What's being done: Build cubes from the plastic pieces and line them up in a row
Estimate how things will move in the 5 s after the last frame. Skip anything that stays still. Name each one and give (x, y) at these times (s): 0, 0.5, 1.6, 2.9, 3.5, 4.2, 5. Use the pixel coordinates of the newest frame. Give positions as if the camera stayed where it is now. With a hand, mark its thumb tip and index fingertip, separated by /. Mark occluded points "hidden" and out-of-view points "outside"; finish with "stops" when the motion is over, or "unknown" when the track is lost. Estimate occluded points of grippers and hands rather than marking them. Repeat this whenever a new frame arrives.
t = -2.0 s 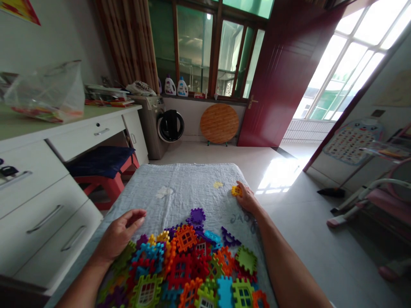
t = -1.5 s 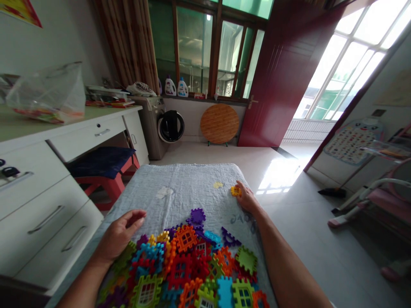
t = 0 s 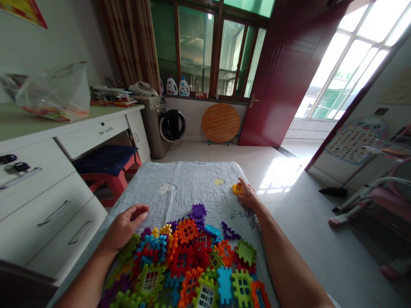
purple square plastic piece: (198, 211) (198, 211) (198, 211) (198, 211) (198, 211) (219, 192) (216, 203)
left hand: (149, 213)/(148, 209) (149, 214)/(149, 209) (150, 214)/(149, 209) (147, 213)/(148, 208) (145, 222)/(145, 214) (136, 227)/(136, 223) (135, 227)/(136, 225)
right hand: (240, 195)/(237, 178) (242, 195)/(237, 179) (240, 194)/(236, 178) (209, 204)/(204, 202) (201, 220)/(187, 209) (223, 196)/(219, 194) (219, 206)/(218, 204)

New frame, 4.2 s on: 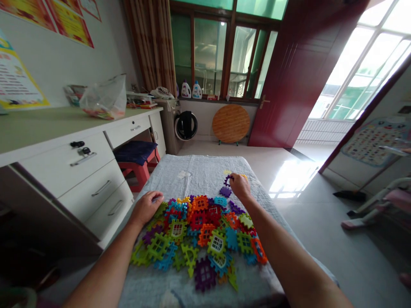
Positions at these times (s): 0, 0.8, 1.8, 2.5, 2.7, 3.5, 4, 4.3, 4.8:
purple square plastic piece: (227, 181) (225, 191) (224, 190) (226, 180) (230, 173) (229, 177) stops
right hand: (231, 181)/(228, 180) (227, 189)/(226, 188) (225, 196)/(225, 183) (227, 185)/(222, 172) (231, 179)/(225, 165) (231, 182)/(226, 169) stops

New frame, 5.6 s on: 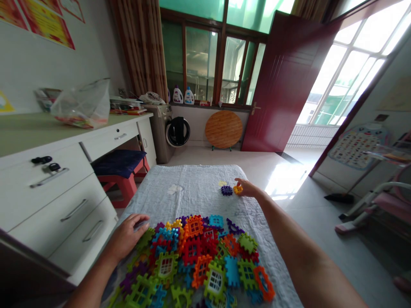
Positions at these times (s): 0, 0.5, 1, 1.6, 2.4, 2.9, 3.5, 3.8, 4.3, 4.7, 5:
right hand: (240, 195)/(233, 181) (241, 195)/(233, 180) (242, 195)/(235, 180) (241, 195)/(234, 181) (230, 196)/(223, 183) (236, 188)/(231, 175) (244, 195)/(237, 183) stops

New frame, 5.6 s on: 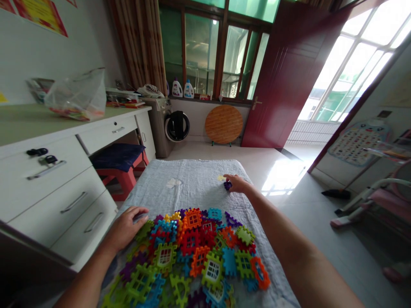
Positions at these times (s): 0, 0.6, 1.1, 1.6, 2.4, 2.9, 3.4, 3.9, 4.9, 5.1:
orange square plastic piece: (193, 218) (193, 218) (193, 218) (193, 218) (194, 215) (197, 209) (204, 207) (204, 214) (206, 207) (205, 206)
light blue square plastic piece: (215, 214) (217, 212) (220, 203) hidden hidden hidden hidden hidden hidden hidden
left hand: (148, 216)/(148, 213) (148, 216)/(148, 213) (152, 213)/(151, 211) (170, 226)/(172, 216) (191, 233)/(188, 226) (183, 209)/(186, 206) (197, 205)/(196, 207) (207, 210)/(209, 212) (208, 207)/(206, 201) (207, 207)/(205, 200)
right hand: (231, 189)/(223, 176) (220, 218)/(213, 214) (223, 203)/(220, 193) (211, 216)/(207, 211) (209, 220)/(205, 217) (214, 210)/(211, 202) (214, 209)/(211, 199) (212, 212)/(204, 203) (207, 218)/(205, 202) (207, 218)/(204, 199)

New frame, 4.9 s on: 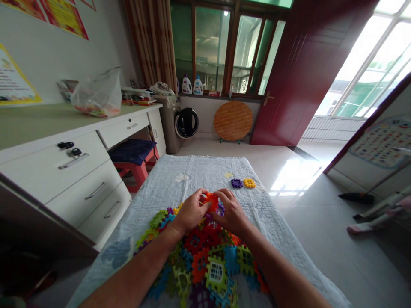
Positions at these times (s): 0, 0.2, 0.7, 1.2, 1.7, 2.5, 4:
orange square plastic piece: (211, 202) (211, 201) (223, 181) (220, 184) (222, 180) stops
left hand: (213, 202)/(212, 196) (212, 202)/(211, 195) (190, 193)/(187, 183) (162, 201)/(162, 198) (161, 201)/(161, 198) (173, 212)/(175, 206) (173, 218)/(174, 213)
right hand: (212, 212)/(211, 197) (212, 212)/(210, 194) (221, 189)/(221, 179) (221, 187)/(223, 175) (221, 189)/(222, 181) (230, 202)/(226, 192) (223, 189)/(219, 175)

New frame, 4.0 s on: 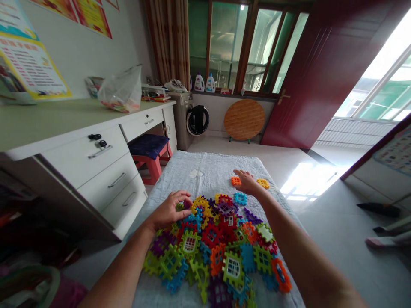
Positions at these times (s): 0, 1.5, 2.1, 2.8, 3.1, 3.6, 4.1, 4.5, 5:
purple window plastic piece: hidden (251, 195) (256, 204) (259, 203) stops
red square plastic piece: (225, 200) (225, 200) (225, 200) (225, 200) (225, 200) (231, 198) (237, 203) hidden hidden
red piece with white window: (229, 221) (229, 221) (229, 221) (229, 221) (229, 221) (229, 221) (229, 221) (229, 221) (235, 207)
left hand: (191, 211)/(192, 206) (189, 200)/(188, 197) stops
right hand: (237, 187)/(233, 173) (255, 204)/(244, 187) (257, 201)/(250, 187) (243, 205)/(235, 194) (233, 205)/(228, 204) (237, 199)/(233, 196) (237, 209)/(235, 201) (233, 232)/(227, 215) (241, 215)/(235, 202)

